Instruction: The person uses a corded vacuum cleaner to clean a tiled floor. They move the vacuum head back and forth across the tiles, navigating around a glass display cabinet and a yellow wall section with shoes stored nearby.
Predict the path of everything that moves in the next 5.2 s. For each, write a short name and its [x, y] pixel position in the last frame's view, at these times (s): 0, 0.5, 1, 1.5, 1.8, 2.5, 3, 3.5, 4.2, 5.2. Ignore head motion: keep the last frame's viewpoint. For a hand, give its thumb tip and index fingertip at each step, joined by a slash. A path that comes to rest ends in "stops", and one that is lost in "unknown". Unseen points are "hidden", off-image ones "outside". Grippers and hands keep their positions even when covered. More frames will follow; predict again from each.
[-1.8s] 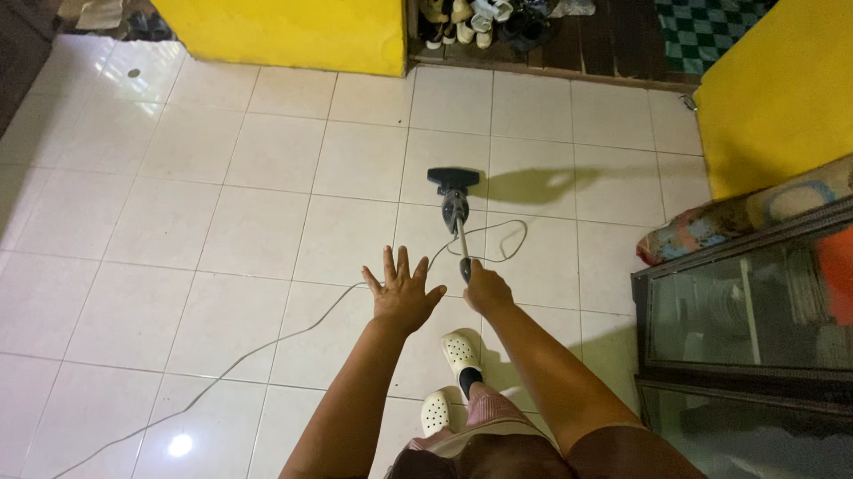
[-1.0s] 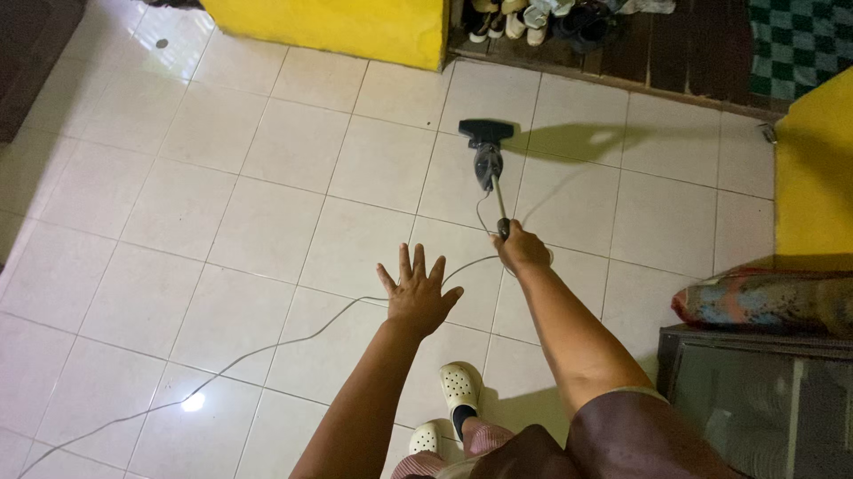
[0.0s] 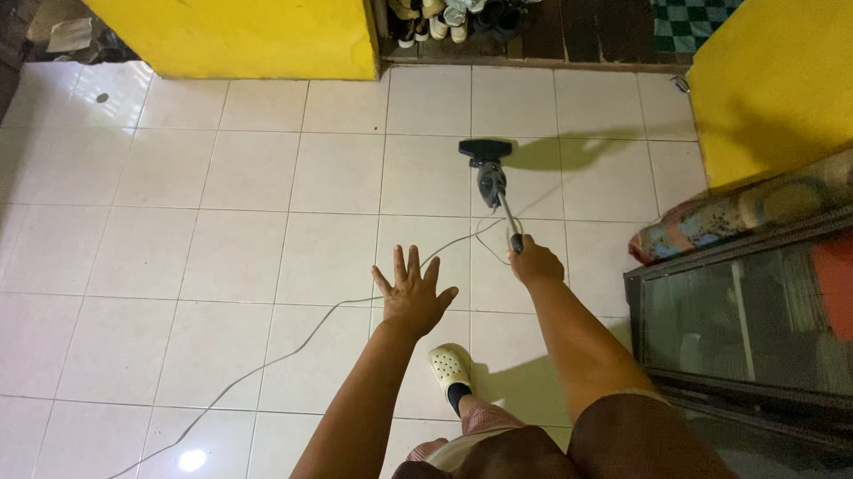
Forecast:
corded stick vacuum cleaner: [490, 184] [546, 245] [596, 291] [638, 340] [651, 370] [663, 470] outside [678, 444] [678, 334] outside
left hand: [454, 290]/[433, 259] [493, 365]/[474, 322] [556, 437]/[538, 386] outside/[620, 446] outside outside outside outside outside outside
right hand: [509, 252]/[524, 244] [563, 319]/[579, 309] [614, 389]/[633, 375] [668, 437]/[684, 414] [692, 472]/[703, 447] outside outside outside [714, 426]/[721, 404] outside

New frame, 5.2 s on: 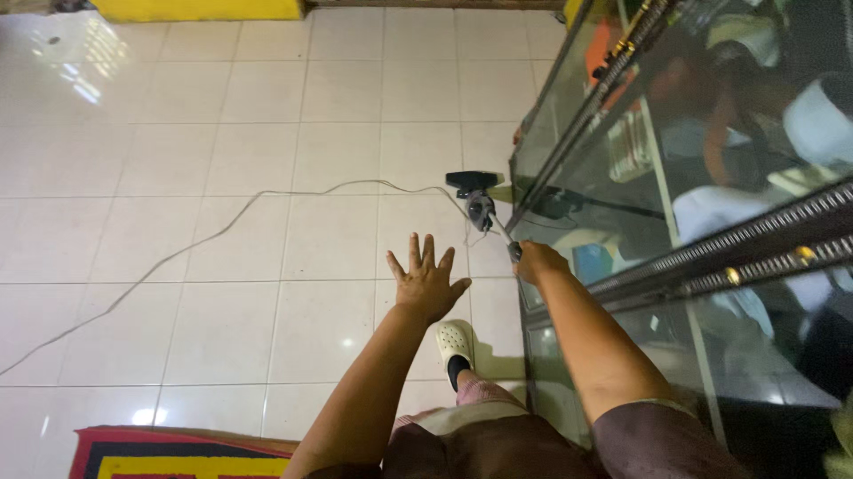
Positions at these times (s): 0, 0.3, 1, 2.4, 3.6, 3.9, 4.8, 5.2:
corded stick vacuum cleaner: [480, 210] [481, 235] [480, 161] [480, 191] [490, 293] [499, 332] [491, 289] [485, 235]
left hand: [468, 282]/[450, 249] [475, 301]/[456, 264] [470, 244]/[451, 220] [467, 269]/[448, 239] [493, 404]/[472, 359] [514, 452]/[491, 400] [499, 419]/[478, 373] [469, 368]/[452, 332]
right hand: [516, 269]/[520, 249] [520, 278]/[528, 263] [512, 226]/[518, 210] [519, 260]/[527, 240] [530, 390]/[541, 356] [544, 433]/[553, 397] [525, 383]/[534, 355] [512, 318]/[526, 299]

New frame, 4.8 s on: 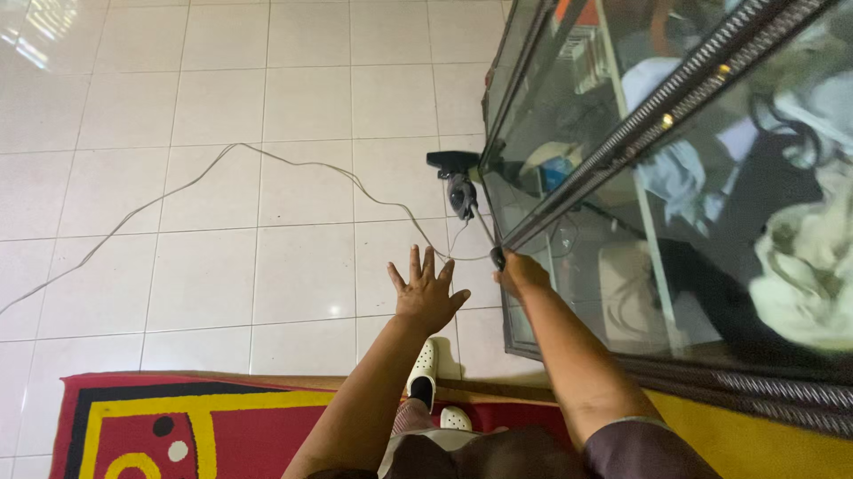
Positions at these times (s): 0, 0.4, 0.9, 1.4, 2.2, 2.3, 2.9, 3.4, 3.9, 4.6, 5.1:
corded stick vacuum cleaner: [461, 194] [454, 147] [456, 159] [473, 217] [477, 232] [473, 213] [458, 136] [460, 158] [473, 227] [429, 316] [400, 384]
left hand: [468, 293]/[449, 260] [439, 255]/[423, 228] [449, 261]/[431, 233] [477, 319]/[457, 283] [486, 327]/[466, 293] [477, 315]/[458, 283] [437, 258]/[420, 233] [442, 272]/[425, 246] [475, 342]/[451, 307] [459, 444]/[430, 398] outside/[383, 468]
right hand: [495, 277]/[503, 254] [482, 223]/[495, 206] [492, 242]/[502, 222] [512, 315]/[527, 284] [510, 311]/[520, 292] [505, 295]/[514, 272] [484, 206]/[495, 187] [498, 238]/[497, 218] [511, 315]/[510, 293] [475, 401]/[473, 389] [442, 437]/[449, 440]

